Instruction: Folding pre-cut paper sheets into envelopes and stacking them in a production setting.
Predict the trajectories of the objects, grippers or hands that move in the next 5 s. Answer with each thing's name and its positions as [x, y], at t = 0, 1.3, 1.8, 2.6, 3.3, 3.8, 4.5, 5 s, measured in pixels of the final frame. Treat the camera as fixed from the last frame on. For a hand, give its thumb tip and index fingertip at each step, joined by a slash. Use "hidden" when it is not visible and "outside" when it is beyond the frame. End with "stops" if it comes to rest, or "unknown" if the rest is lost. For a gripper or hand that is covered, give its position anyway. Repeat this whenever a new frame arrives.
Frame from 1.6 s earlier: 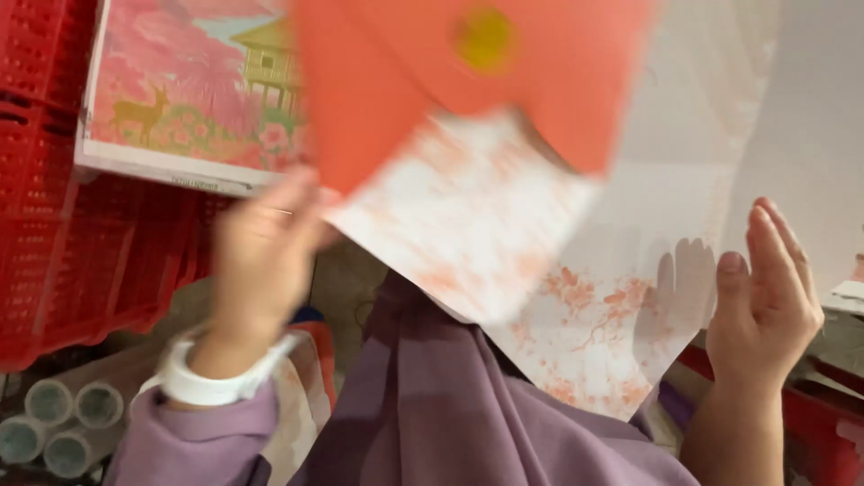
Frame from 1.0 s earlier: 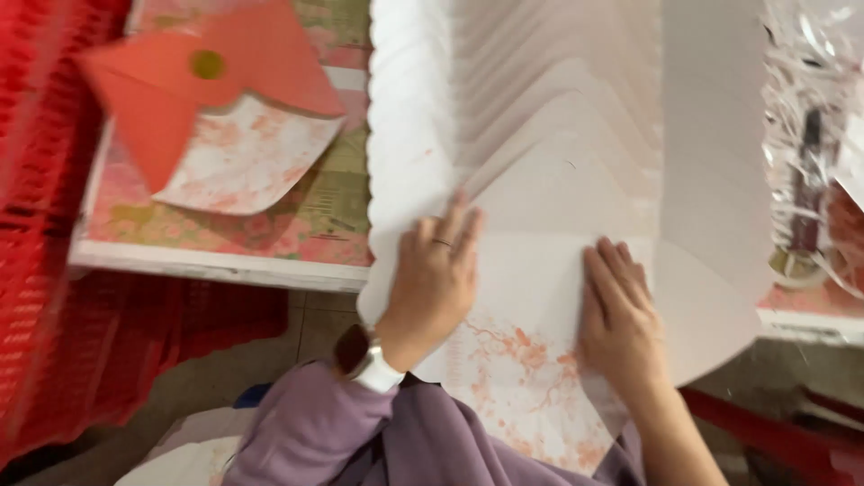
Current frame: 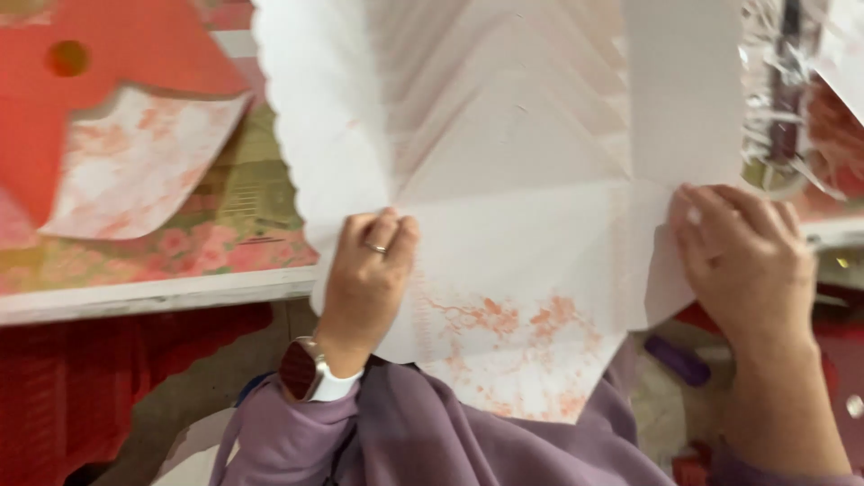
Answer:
red floral envelope with gold seal: [520, 257] [507, 258] [515, 264] [522, 261] [532, 273] [521, 277] [163, 90] hidden
red floral envelope with gold seal: hidden hidden hidden hidden [519, 158] [519, 158] [519, 158] [503, 252]
left hand: [409, 236]/[411, 224] [382, 253]/[374, 235] [421, 284]/[409, 228] [412, 249]/[424, 191] [451, 238]/[484, 216] [431, 332]/[432, 285] [81, 235]/[45, 213] [390, 233]/[403, 188]
right hand: [689, 213]/[684, 200] [629, 234]/[624, 195] [625, 235]/[619, 197] [616, 229]/[617, 160] [632, 239]/[582, 212] [578, 283]/[556, 258] [650, 241]/[643, 215] [570, 231]/[551, 199]

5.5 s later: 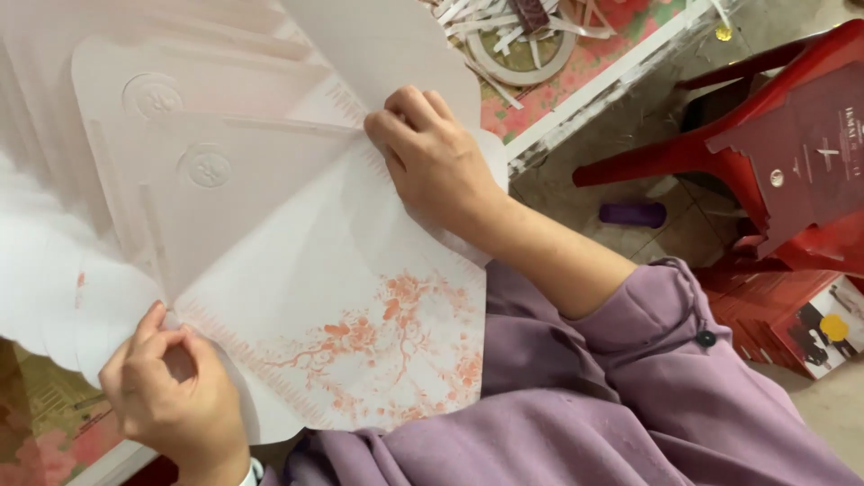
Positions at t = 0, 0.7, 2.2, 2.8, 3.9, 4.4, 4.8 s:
red floral envelope with gold seal: [324, 283] [316, 286] [317, 281] [307, 290] [314, 318] outside outside
red floral envelope with gold seal: hidden hidden hidden [241, 187] [241, 187] [241, 187] [331, 280]
left hand: [157, 331]/[174, 337] [176, 317]/[176, 319] [272, 339]/[195, 323] [214, 332]/[183, 295] [290, 437]/[301, 404] outside [192, 346]/[158, 307]
right hand: [385, 137]/[381, 138] [394, 158]/[375, 143] [391, 192]/[368, 168] [374, 186]/[320, 151] [418, 236]/[396, 214] [447, 321]/[403, 328] [412, 270]/[391, 251]

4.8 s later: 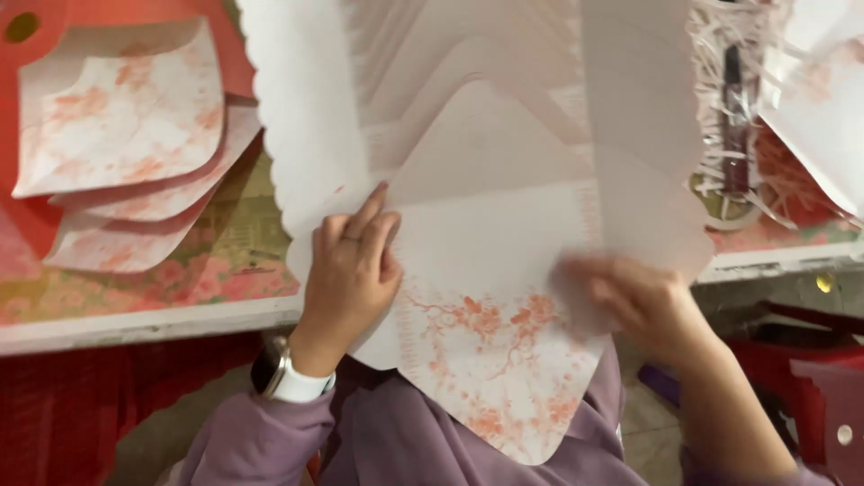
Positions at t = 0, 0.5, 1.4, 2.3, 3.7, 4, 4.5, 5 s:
red floral envelope with gold seal: [497, 270] [484, 267] [481, 275] [496, 274] [93, 77] [115, 83] stops
red floral envelope with gold seal: hidden hidden hidden hidden [481, 243] [483, 257] [482, 264] [489, 265]
left hand: [379, 256]/[392, 214] [373, 234]/[377, 237] [339, 248]/[331, 231] [394, 252]/[394, 183] outside [351, 231]/[361, 220] [368, 239]/[376, 237] [381, 226]/[384, 231]
right hand: [597, 292]/[571, 273] [595, 193]/[590, 185] [582, 231]/[574, 206] [573, 237]/[577, 166] [597, 235]/[584, 224] [531, 260]/[519, 230] [599, 191]/[594, 185] [668, 222]/[661, 211]

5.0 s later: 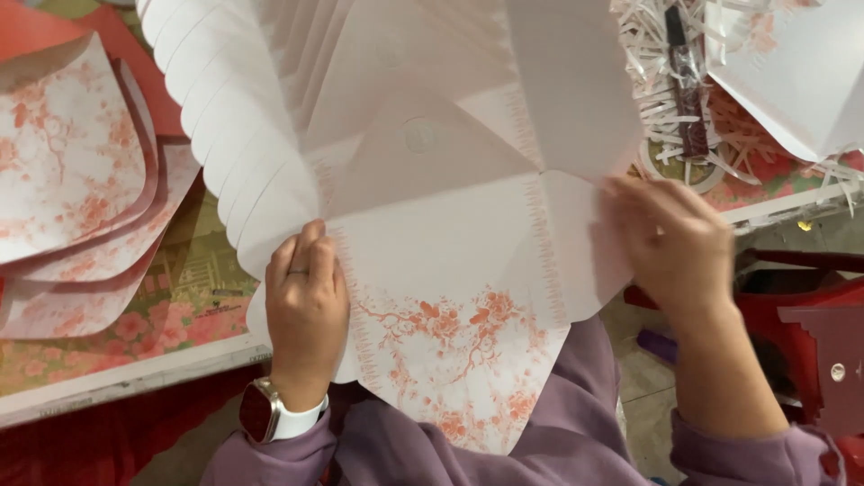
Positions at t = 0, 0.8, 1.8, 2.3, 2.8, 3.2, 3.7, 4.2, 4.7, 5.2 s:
red floral envelope with gold seal: [445, 270] [442, 273] [466, 267] [465, 267] [456, 290] [462, 284] [436, 240] [43, 157] stops
red floral envelope with gold seal: hidden hidden hidden hidden [419, 158] [419, 158] [419, 158] [419, 158] [435, 236] [437, 252]
left hand: [328, 248]/[329, 254] [281, 304]/[291, 277] [340, 266]/[323, 243] [342, 266]/[309, 200] [364, 252]/[394, 219] [420, 324]/[443, 294] [280, 358]/[289, 316] [202, 250]/[200, 209] [313, 260]/[316, 209] [303, 246]/[304, 238]
right hand: [617, 202]/[609, 192] [538, 225]/[522, 198] [528, 223]/[519, 201] [524, 226]/[515, 155] [532, 226]/[484, 211] [481, 294]/[465, 265] [544, 278]/[536, 250] [527, 356]/[500, 343] [553, 155]/[543, 125] [541, 154]/[527, 138]

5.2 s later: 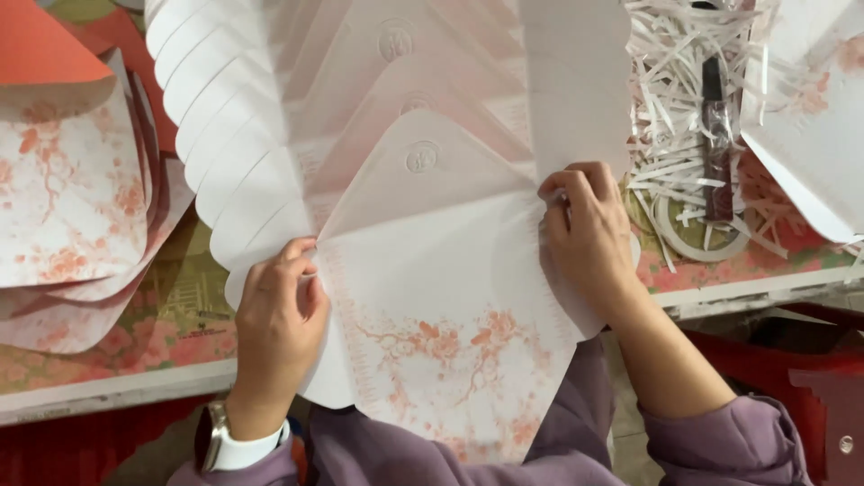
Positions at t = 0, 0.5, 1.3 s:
red floral envelope with gold seal: [443, 290] [446, 311] [449, 306]
left hand: [307, 276]/[308, 271] [326, 245]/[327, 244] [314, 241]/[321, 253]
right hand: [562, 203]/[549, 185] [572, 207]/[554, 191] [625, 226]/[625, 206]

